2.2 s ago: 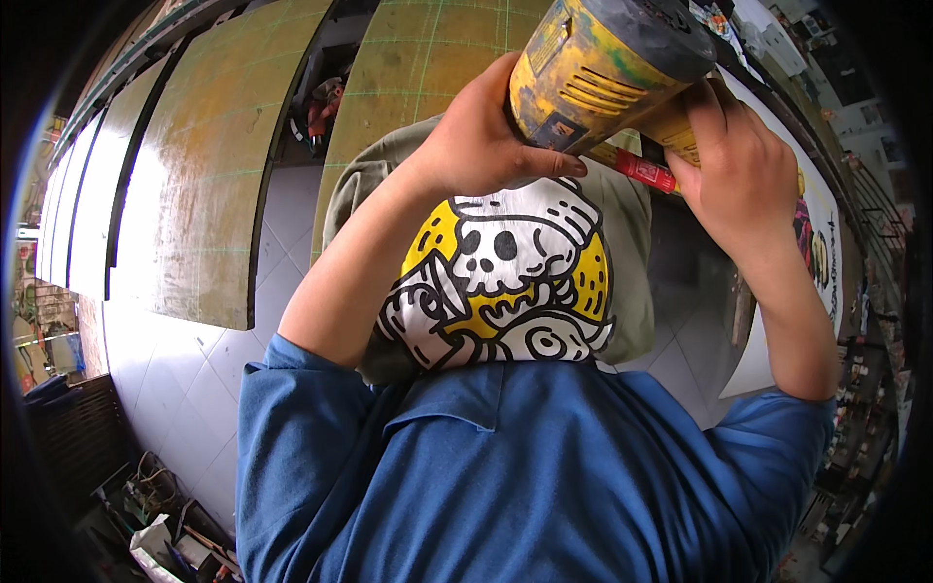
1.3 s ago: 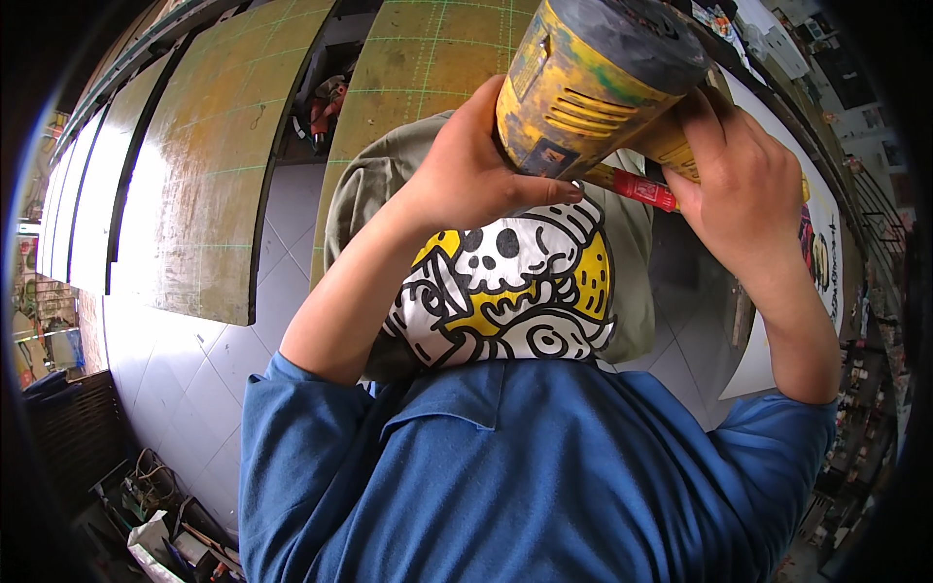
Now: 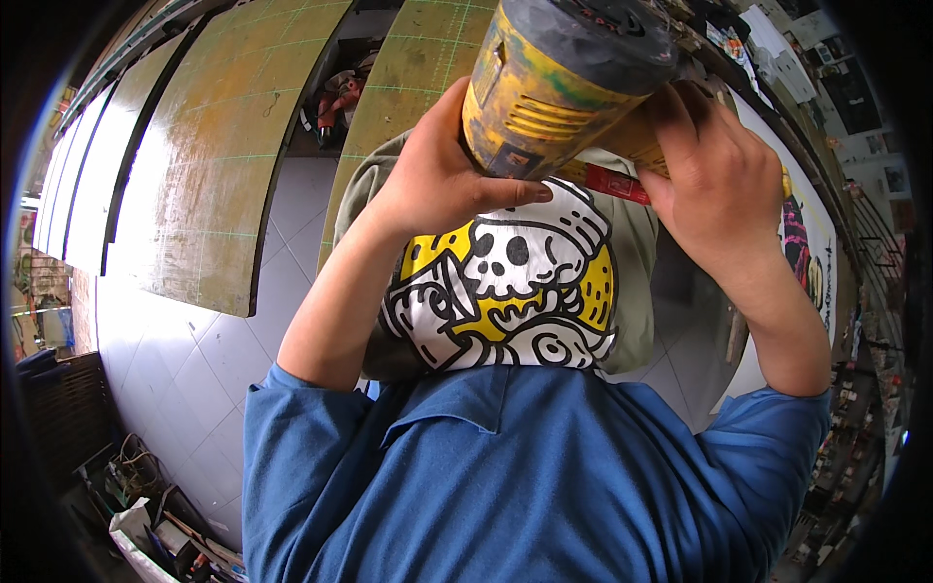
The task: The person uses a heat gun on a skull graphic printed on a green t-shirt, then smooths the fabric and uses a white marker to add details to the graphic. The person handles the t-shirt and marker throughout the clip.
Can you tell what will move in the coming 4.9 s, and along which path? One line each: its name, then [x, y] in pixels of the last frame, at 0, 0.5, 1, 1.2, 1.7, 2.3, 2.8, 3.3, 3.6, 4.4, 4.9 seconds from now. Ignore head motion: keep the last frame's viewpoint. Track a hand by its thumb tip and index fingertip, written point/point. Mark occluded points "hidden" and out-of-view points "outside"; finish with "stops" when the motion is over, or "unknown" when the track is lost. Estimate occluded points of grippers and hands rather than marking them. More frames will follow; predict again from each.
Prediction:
yellow heat gun: [566, 95] [579, 102] [622, 111] [628, 106] [618, 99] [627, 94] [616, 92] [596, 86] [596, 86] [613, 91] [606, 95]
left hand: [549, 199]/[516, 93] [563, 214]/[525, 105] [602, 219]/[574, 112] [608, 213]/[582, 113] [590, 192]/[578, 96] [594, 186]/[576, 79] [591, 189]/[565, 83] [570, 199]/[543, 95] [569, 204]/[546, 99] [590, 200]/[570, 100] [587, 204]/[568, 102]
right hand: [654, 158]/[642, 80] [663, 164]/[647, 92] [686, 176]/[689, 105] [683, 178]/[691, 112] [668, 166]/[683, 109] [673, 162]/[690, 96] [665, 164]/[684, 98] [652, 161]/[664, 90] [649, 166]/[664, 90] [671, 162]/[683, 103] [677, 167]/[680, 105]

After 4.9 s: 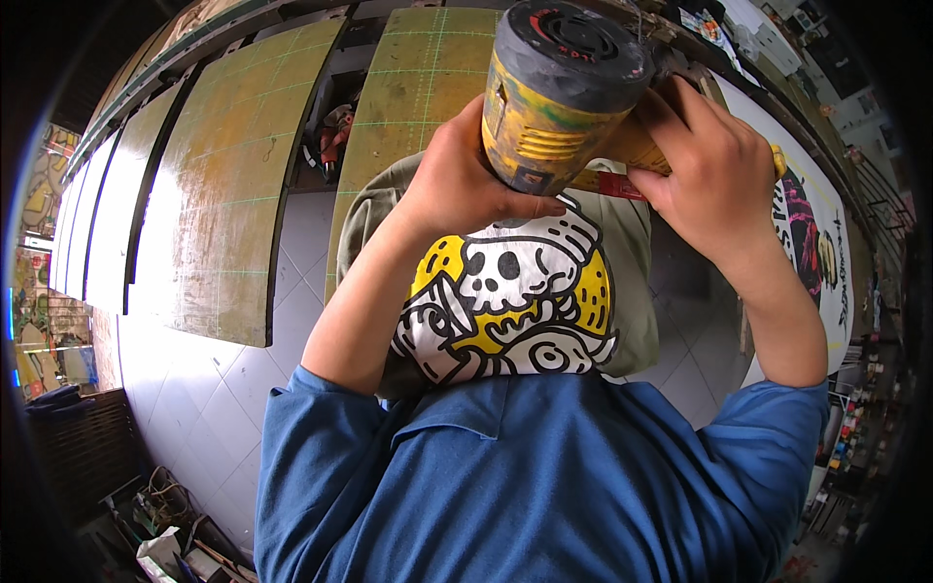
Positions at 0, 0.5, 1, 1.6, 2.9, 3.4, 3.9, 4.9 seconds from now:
yellow heat gun: [563, 105] [568, 110] [597, 111] [600, 114] [559, 110] [559, 101] [578, 107] [580, 110]
left hand: [559, 214]/[531, 117] [562, 216]/[532, 121] [572, 214]/[547, 111] [573, 217]/[550, 114] [544, 219]/[516, 117] unknown
right hand: [645, 163]/[632, 101] [639, 167]/[637, 114] [657, 172]/[654, 111] [661, 179]/[659, 112] [627, 172]/[620, 110] [623, 164]/[620, 103] [642, 169]/[640, 113] [645, 172]/[646, 113]

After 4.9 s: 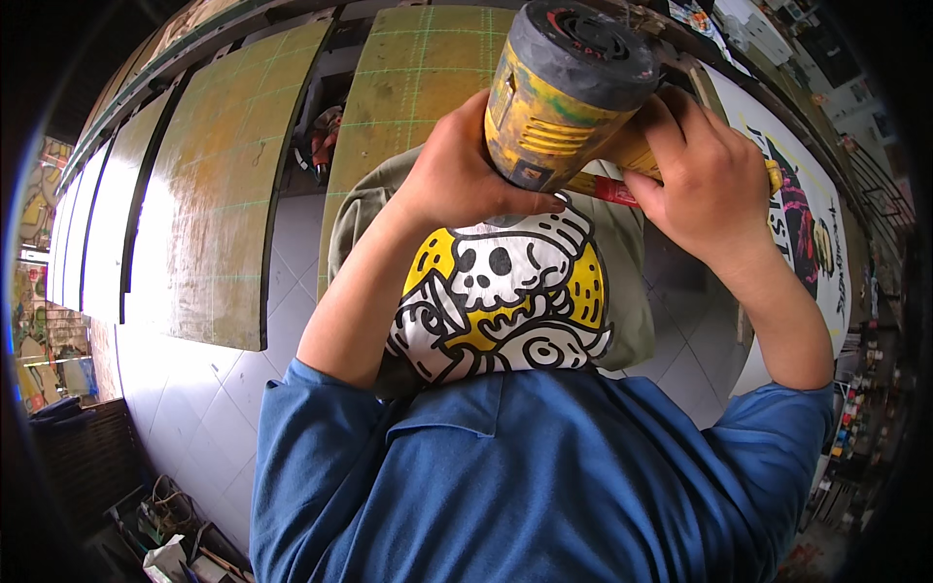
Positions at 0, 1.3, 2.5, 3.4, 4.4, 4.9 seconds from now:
yellow heat gun: [567, 102] [558, 109] [633, 49] [592, 51] [618, 103] [618, 103]
left hand: [553, 210]/[531, 113] [546, 221]/[517, 118] [363, 154]/[343, 146] [378, 178]/[353, 166] [445, 235]/[416, 162] [442, 268]/[407, 163]
right hand: [635, 163]/[633, 103] [638, 166]/[624, 99] [659, 87]/[646, 90] [601, 65]/[580, 77] [626, 191]/[624, 166] [539, 247]/[529, 209]

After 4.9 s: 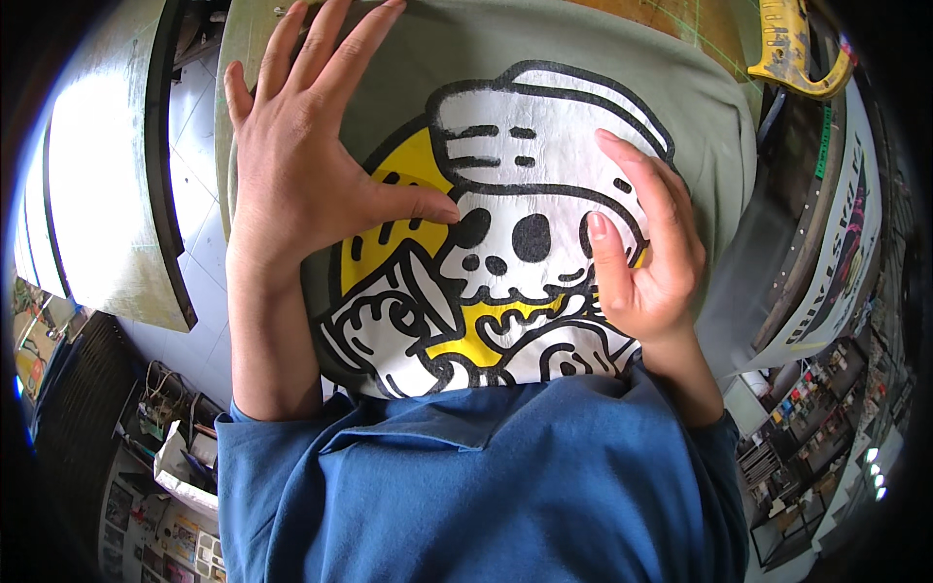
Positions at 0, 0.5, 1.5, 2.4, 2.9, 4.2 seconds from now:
green t-shirt with skull graphic: [518, 248] [515, 250] [512, 250] [513, 246] [513, 249] outside
left hand: [427, 197]/[370, 13] [444, 203]/[377, 5] [408, 185]/[397, 8] [426, 155]/[397, 4] [435, 149]/[390, 9] [405, 556]/[343, 541]
right hand: [601, 211]/[610, 153] [593, 196]/[609, 141] [591, 193]/[610, 144] [590, 193]/[609, 146] [591, 192]/[608, 152] [744, 529]/[738, 476]

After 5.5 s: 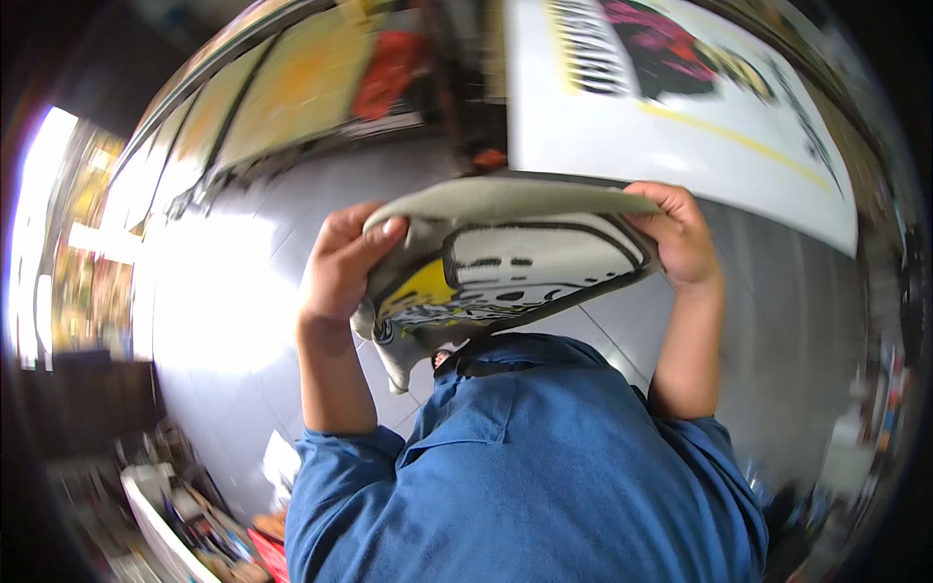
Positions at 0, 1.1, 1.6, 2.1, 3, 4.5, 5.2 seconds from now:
green t-shirt with skull graphic: [496, 284] [847, 349] [870, 387] [885, 341] [905, 265] [892, 226] [892, 226]
left hand: [390, 216]/[408, 225] [855, 301]/[850, 312] [884, 352]/[880, 358] [896, 312]/[893, 318] unknown
right hand: [621, 208]/[611, 215] [855, 388]/[854, 385] [865, 414]/[866, 412] [883, 365]/[881, 366] [907, 269]/[907, 266] [891, 230]/[889, 211] [891, 228]/[890, 210]

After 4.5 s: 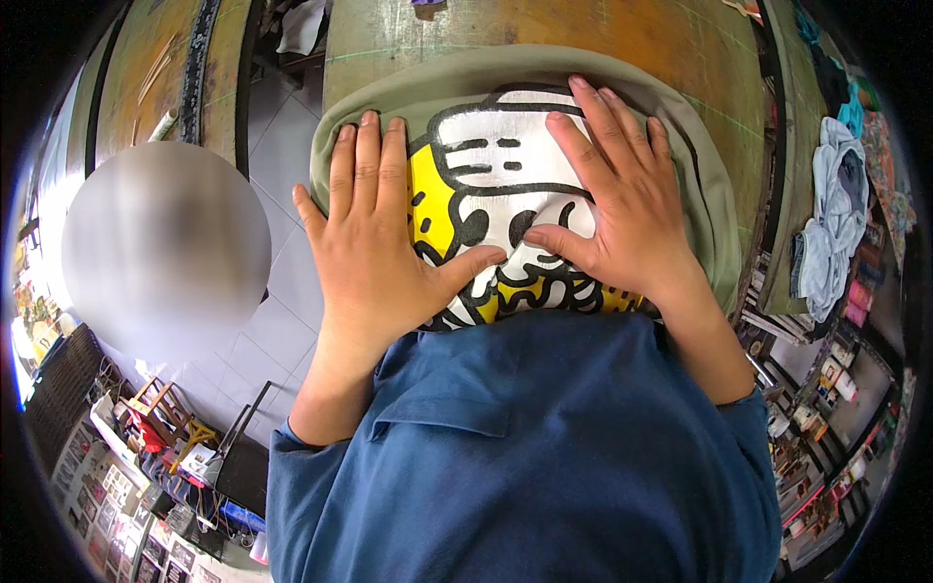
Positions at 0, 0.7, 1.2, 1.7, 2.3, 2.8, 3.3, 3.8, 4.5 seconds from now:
green t-shirt with skull graphic: [518, 219] [518, 215] [543, 225] [533, 224] [520, 222] [521, 218] [518, 217] [519, 217] [521, 224]
thin white marker stick: [738, 7] [738, 7] [738, 7] [730, 14] [600, 122] [542, 154] [541, 160] [538, 155] [540, 173]
right hand: [531, 229]/[552, 114] [543, 214]/[575, 111] [761, 52]/[764, 54] [722, 2]/[716, 13] [620, 129]/[614, 109] [560, 161]/[554, 146] [560, 170]/[553, 161] [558, 165]/[552, 158] [554, 178]/[553, 174]

